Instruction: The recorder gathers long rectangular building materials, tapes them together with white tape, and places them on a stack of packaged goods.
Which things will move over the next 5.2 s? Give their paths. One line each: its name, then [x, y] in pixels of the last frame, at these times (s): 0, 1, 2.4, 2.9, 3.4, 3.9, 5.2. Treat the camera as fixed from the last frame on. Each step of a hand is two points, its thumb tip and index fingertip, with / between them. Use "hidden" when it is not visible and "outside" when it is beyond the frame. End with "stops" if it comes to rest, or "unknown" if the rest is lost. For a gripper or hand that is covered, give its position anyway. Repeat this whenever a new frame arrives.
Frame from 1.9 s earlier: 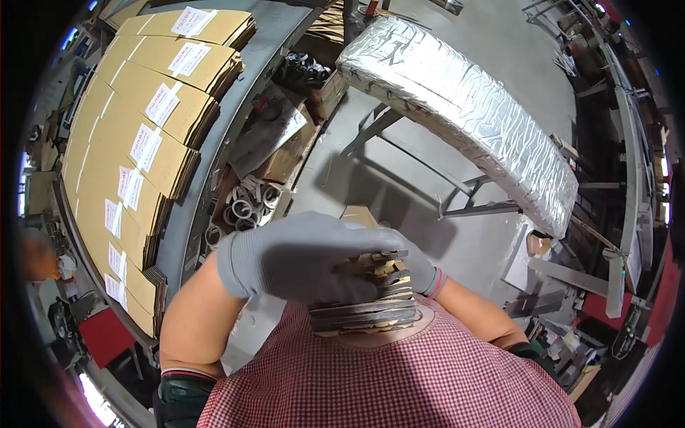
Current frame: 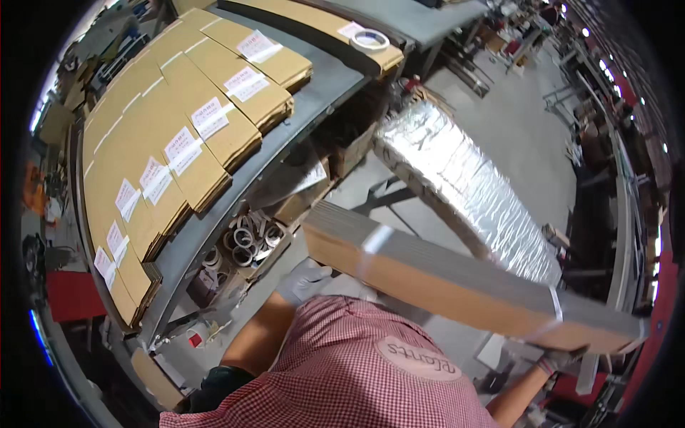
long taped bundle of brown strips: [460, 287] [458, 168] [454, 153] [404, 135] [424, 158] [437, 170] [358, 62]
left hand: [334, 276]/[345, 256] [399, 130]/[388, 117] [435, 190]/[434, 187] [384, 133]/[377, 119] [406, 138]/[379, 106] [397, 148]/[387, 129] [404, 146]/[420, 117]
right hand: [586, 349]/[585, 333] [555, 304]/[560, 304] [464, 182]/[471, 173] [422, 133]/[413, 113] [390, 117]/[389, 107] [384, 118]/[386, 103] [444, 145]/[459, 90]

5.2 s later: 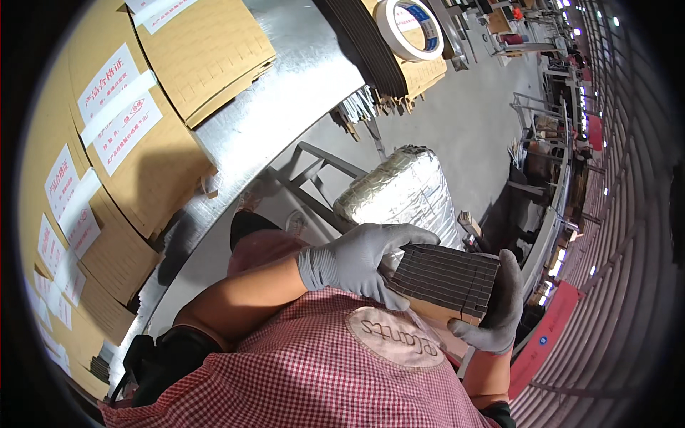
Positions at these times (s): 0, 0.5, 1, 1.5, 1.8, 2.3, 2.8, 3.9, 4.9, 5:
long taped bundle of brown strips: [441, 284] [420, 185] [394, 91] [333, 64] outside outside stops
long taped bundle of brown strips: [380, 37] [380, 37] [380, 37] [380, 37] [380, 37] [380, 37] outside [464, 19] [442, 30] [449, 30]
roll of white tape: [411, 29] [411, 29] [411, 29] [411, 29] [411, 29] [411, 29] [408, 72] [513, 164] [387, 158] [369, 158]
left hand: [403, 311]/[434, 237] outside [319, 114]/[351, 94] [318, 176]/[288, 153] [360, 193]/[364, 126] [372, 44]/[354, 26] [397, 41]/[397, 26] [474, 142]/[463, 126] [351, 155]/[350, 138] [352, 187]/[340, 169]
right hand: [445, 334]/[502, 248] [448, 329]/[474, 294] [433, 322]/[464, 292] [419, 315]/[459, 279] [438, 225]/[479, 169] [452, 200]/[435, 196] [403, 77]/[392, 65] [526, 194]/[515, 181] [415, 136]/[425, 85] [419, 134]/[435, 92]

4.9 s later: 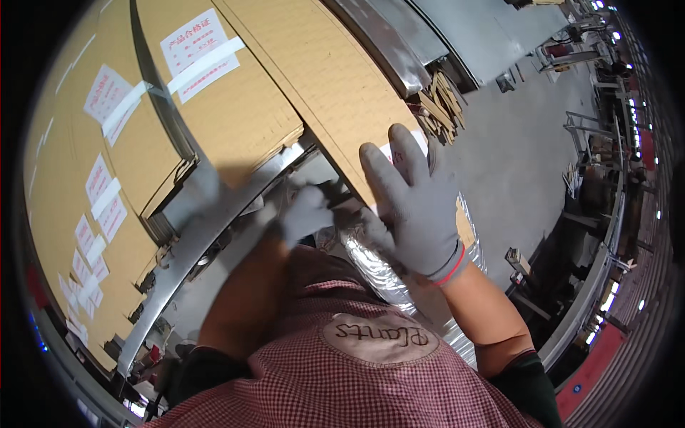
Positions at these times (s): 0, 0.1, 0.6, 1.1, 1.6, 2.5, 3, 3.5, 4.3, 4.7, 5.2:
long taped bundle of brown strips: [332, 80] [332, 81] [301, 59] [324, 67] [362, 125] [318, 88] [350, 106] [392, 177] [384, 163] [422, 233] [420, 175]
roll of white tape: [331, 239] [317, 235] [459, 182] [458, 205] [456, 233] [363, 245] [386, 255] [420, 269] [325, 246] [471, 173] [558, 176]
left hand: [338, 214]/[337, 195] [300, 262]/[285, 246] [425, 226]/[431, 166] [383, 228]/[457, 158] [409, 275]/[391, 269] [401, 200]/[401, 166] [391, 225]/[444, 167] [359, 292]/[353, 290] [320, 264]/[291, 246] [441, 210]/[433, 166] [459, 240]/[476, 216]
right hand: [364, 212]/[371, 147] [360, 214]/[384, 155] [502, 196]/[495, 158] [444, 155]/[454, 156] [458, 283]/[456, 264] [388, 200]/[396, 174] [433, 165]/[446, 163] [458, 269]/[446, 254] [366, 216]/[388, 154] [505, 175]/[494, 150] [545, 202]/[544, 190]

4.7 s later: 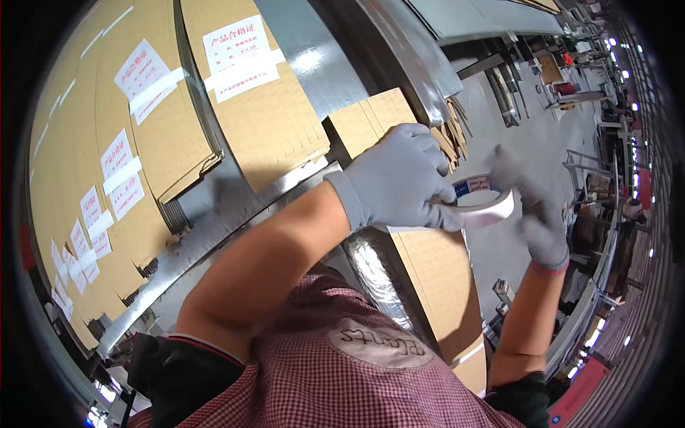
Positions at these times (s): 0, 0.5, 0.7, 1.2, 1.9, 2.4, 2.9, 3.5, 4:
long taped bundle of brown strips: [428, 251] [426, 195] [491, 232] [485, 271] outside [278, 407] outside [81, 362] [43, 261]
roll of white tape: [476, 202] [552, 208] [551, 400] [489, 354] [422, 299] stops
left hand: [446, 233]/[442, 193] [458, 262]/[474, 242] [485, 274]/[498, 252] [468, 363]/[500, 333] outside/[273, 424] [267, 402]/[257, 378] outside [99, 398]/[77, 372] [109, 348]/[86, 327]
right hand: [506, 206]/[498, 184] [539, 234]/[539, 223] [553, 331]/[560, 325] [466, 368]/[455, 343] [288, 404]/[287, 384] [270, 396]/[267, 385] outside outside/[167, 405] [79, 342]/[75, 310]

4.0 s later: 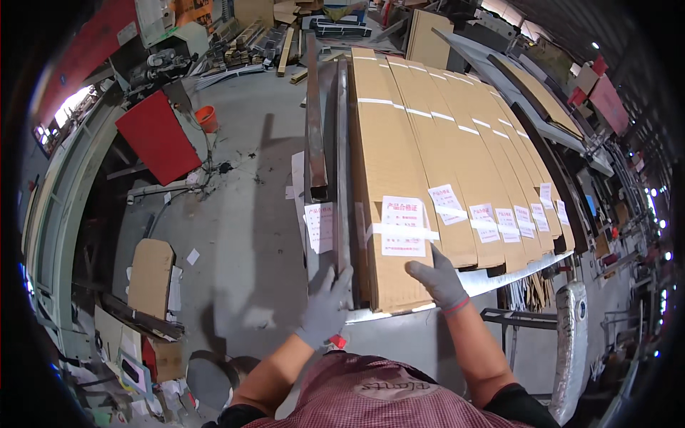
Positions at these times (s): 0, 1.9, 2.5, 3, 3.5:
long taped bundle of brown strips: [542, 177] [569, 235] [577, 198] [550, 156] [496, 157]
group of labelled brown strip bundles: [516, 177] [521, 243] [534, 222] [488, 178] [434, 180]
left hand: [358, 311]/[347, 266] [490, 291]/[494, 289] [498, 279]/[506, 274] [463, 227]/[469, 218] [380, 193]/[368, 173]
right hand: [409, 263]/[410, 239] [575, 250]/[563, 256] [593, 269]/[578, 273] [565, 221]/[547, 224] [526, 192]/[507, 198]

